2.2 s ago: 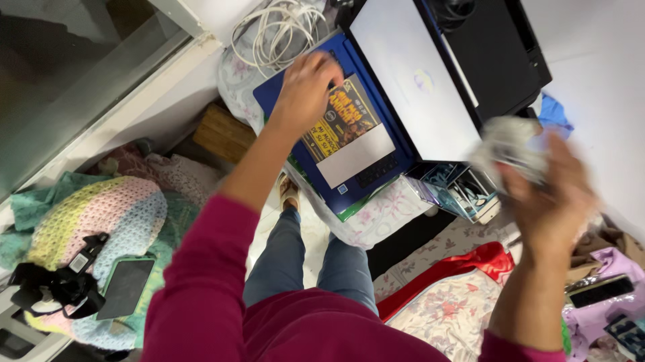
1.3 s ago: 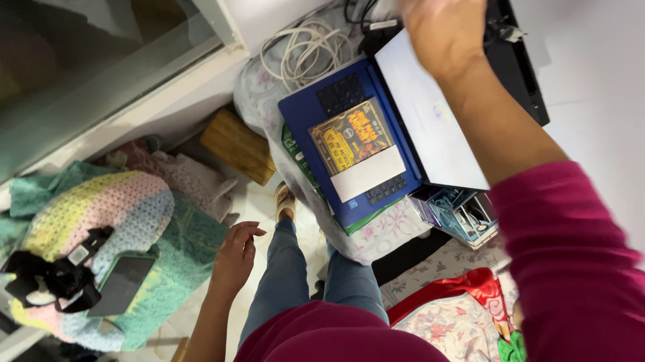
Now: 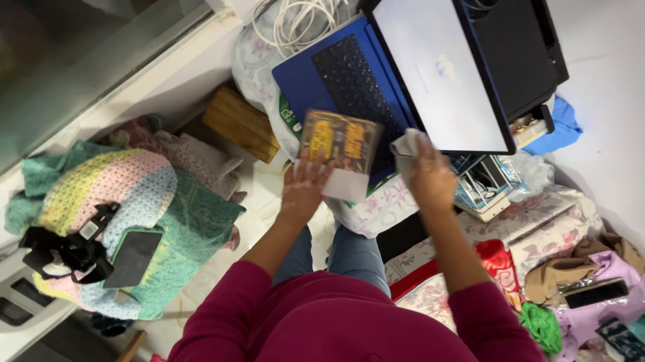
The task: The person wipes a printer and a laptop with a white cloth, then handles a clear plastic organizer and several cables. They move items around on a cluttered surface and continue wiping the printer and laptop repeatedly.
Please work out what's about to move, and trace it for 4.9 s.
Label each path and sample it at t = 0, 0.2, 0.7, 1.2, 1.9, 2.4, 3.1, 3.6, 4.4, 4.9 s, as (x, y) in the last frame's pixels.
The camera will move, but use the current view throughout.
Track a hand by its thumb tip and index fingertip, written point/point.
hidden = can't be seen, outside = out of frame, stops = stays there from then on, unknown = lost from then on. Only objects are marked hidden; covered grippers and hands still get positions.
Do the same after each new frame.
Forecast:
white cleaning cloth: (407, 151) (395, 138) (392, 171) (496, 212) (451, 211) (406, 242) (353, 256) (361, 229) (358, 209) (394, 241)
blue laptop: (383, 96) (383, 96) (383, 96) (383, 96) (378, 110) (363, 125) (348, 120) (346, 112) (358, 123) (360, 126)
yellow and white printed card: (338, 153) (307, 129) (349, 108) (353, 116) (345, 130) (345, 130) hidden hidden hidden hidden
left hand: (323, 189)/(336, 159) (297, 174)/(301, 142) (330, 150)/(339, 116) (366, 162)/(349, 123) (383, 135)/(369, 112) (390, 121)/(382, 103) (311, 143)/(302, 136) (309, 138)/(305, 135) (311, 148)/(309, 151) (315, 181)/(308, 174)
right hand: (421, 161)/(420, 135) (399, 149)/(407, 123) (397, 186)/(400, 170) (525, 178)/(546, 156) (468, 179)/(479, 167) (408, 209)/(422, 194) (342, 232)/(350, 200) (375, 211)/(390, 201) (380, 194)/(387, 186) (411, 248)/(417, 226)

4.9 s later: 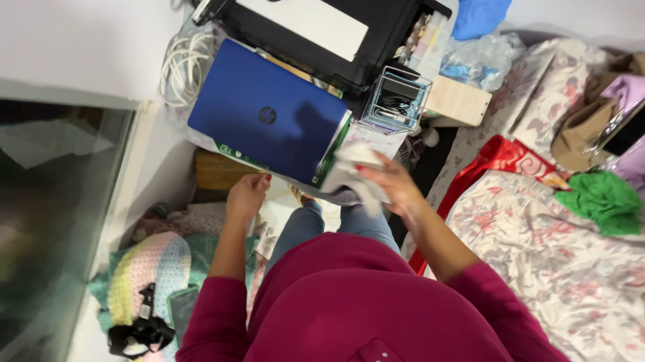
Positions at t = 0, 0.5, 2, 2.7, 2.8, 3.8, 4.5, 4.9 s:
white cleaning cloth: (355, 176) (447, 171) (531, 169) (496, 210) (503, 204) outside outside outside
blue laptop: (268, 114) (271, 112) (359, 213) stops
clear wire-frame organizer with blue and purple cases: (395, 101) (395, 101) (429, 166) (489, 166) (478, 151) hidden hidden hidden
left hand: (267, 178)/(262, 177) (332, 159)/(324, 146) (395, 204)/(390, 180) (450, 246)/(412, 205) (429, 210)/(390, 193) unknown
right hand: (365, 170)/(369, 152) (457, 157)/(457, 143) (554, 180)/(577, 168) (503, 222)/(504, 212) (516, 204)/(517, 176) unknown

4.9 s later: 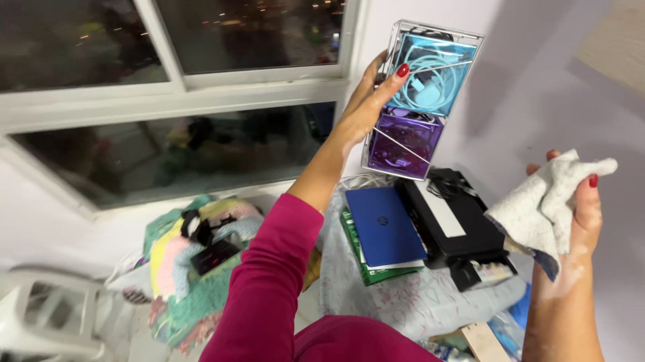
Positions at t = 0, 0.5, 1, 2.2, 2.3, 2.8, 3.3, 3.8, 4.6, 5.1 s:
white cleaning cloth: (544, 206) (489, 231) (483, 239) hidden hidden (420, 322) (418, 319) (446, 340) (419, 219) (409, 222)
clear wire-frame organizer with blue and purple cases: (419, 101) (385, 133) (414, 147) (439, 288) (436, 289) (416, 299) (417, 293) (420, 315) stops
coiled black power cable: (448, 187) (448, 187) (448, 187) (448, 187) (448, 187) (448, 187) (448, 187) (448, 187) (448, 187) (417, 172)
left hand: (401, 75)/(384, 52) (369, 112)/(348, 89) (398, 131)/(384, 105) (419, 300)/(417, 249) (414, 297)/(418, 251) (388, 290)/(393, 290) (392, 276)/(399, 275) (382, 278)/(376, 257) (391, 188)/(398, 168) (406, 171)/(413, 171)
right hand: (596, 177)/(560, 162) (501, 182)/(481, 180) (470, 197)/(465, 183) (443, 311)/(452, 275) (435, 307)/(449, 277) (409, 303)/(440, 277) (407, 294)/(447, 284) (440, 303)/(445, 312) (426, 214)/(426, 213) (419, 215)/(420, 217)

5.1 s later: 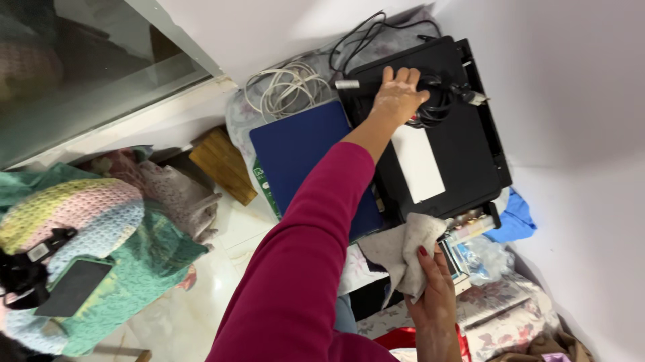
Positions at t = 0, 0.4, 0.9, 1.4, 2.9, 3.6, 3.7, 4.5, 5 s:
white cleaning cloth: (405, 253) (406, 251) (364, 275) (389, 355) outside outside outside outside outside
coiled black power cable: (428, 103) (411, 107) (324, 197) (320, 236) outside stops
left hand: (409, 103)/(423, 97) (402, 119)/(406, 108) (328, 212)/(320, 202) (323, 246)/(321, 236) outside outside outside outside outside
right hand: (424, 251)/(422, 237) (423, 247)/(425, 233) (375, 276)/(373, 249) (398, 361)/(395, 331) outside outside outside outside outside

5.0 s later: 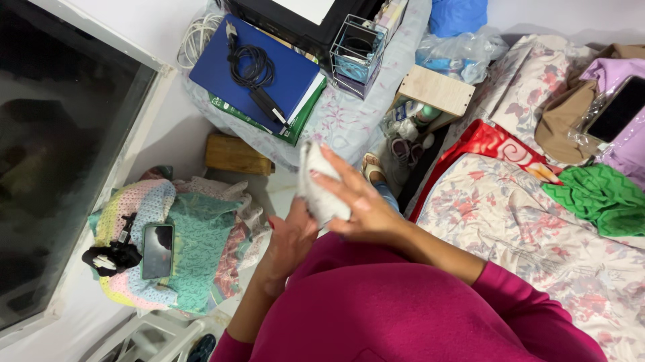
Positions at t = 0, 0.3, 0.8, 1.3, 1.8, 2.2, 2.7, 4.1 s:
white cleaning cloth: (321, 186) (410, 153) (452, 151) (437, 142) (439, 95) outside outside outside
left hand: (309, 204)/(319, 180) (253, 227)/(274, 186) (164, 274)/(188, 207) (155, 267)/(179, 202) (230, 166)/(247, 131) (263, 70)/(251, 55) (309, 12)/(276, 14) outside
right hand: (325, 224)/(314, 175) (415, 176)/(422, 135) (453, 168)/(471, 130) (440, 159)/(458, 123) (442, 113)/(451, 75) outside outside outside

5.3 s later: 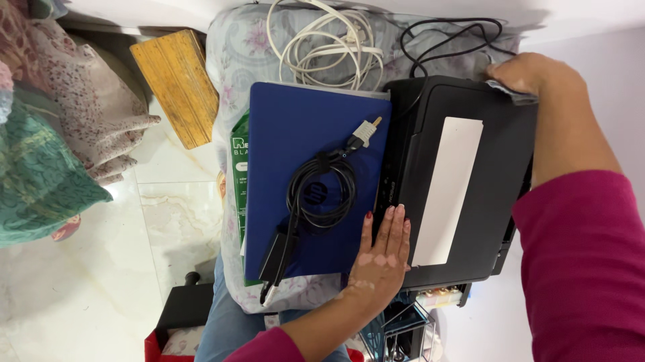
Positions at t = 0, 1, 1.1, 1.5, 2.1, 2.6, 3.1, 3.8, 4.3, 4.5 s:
white cleaning cloth: (509, 85) (412, 188) (414, 193) (407, 254) (378, 296) (397, 307) (436, 269) outside (356, 341) (361, 317)
left hand: (409, 265)/(404, 220) (387, 282)/(390, 251) (368, 300)/(369, 266) (342, 324)/(334, 292) (342, 329)/(338, 296) (344, 331)/(345, 300) (340, 325)/(352, 297) outside (347, 350)/(357, 313) (314, 325)/(317, 301)
right hand: (482, 66)/(499, 70) (406, 214)/(398, 199) (407, 229)/(399, 214) (403, 285)/(402, 273) (385, 319)/(374, 306) (401, 324)/(383, 320) (451, 284)/(434, 283) outside outside (363, 320)/(374, 297)

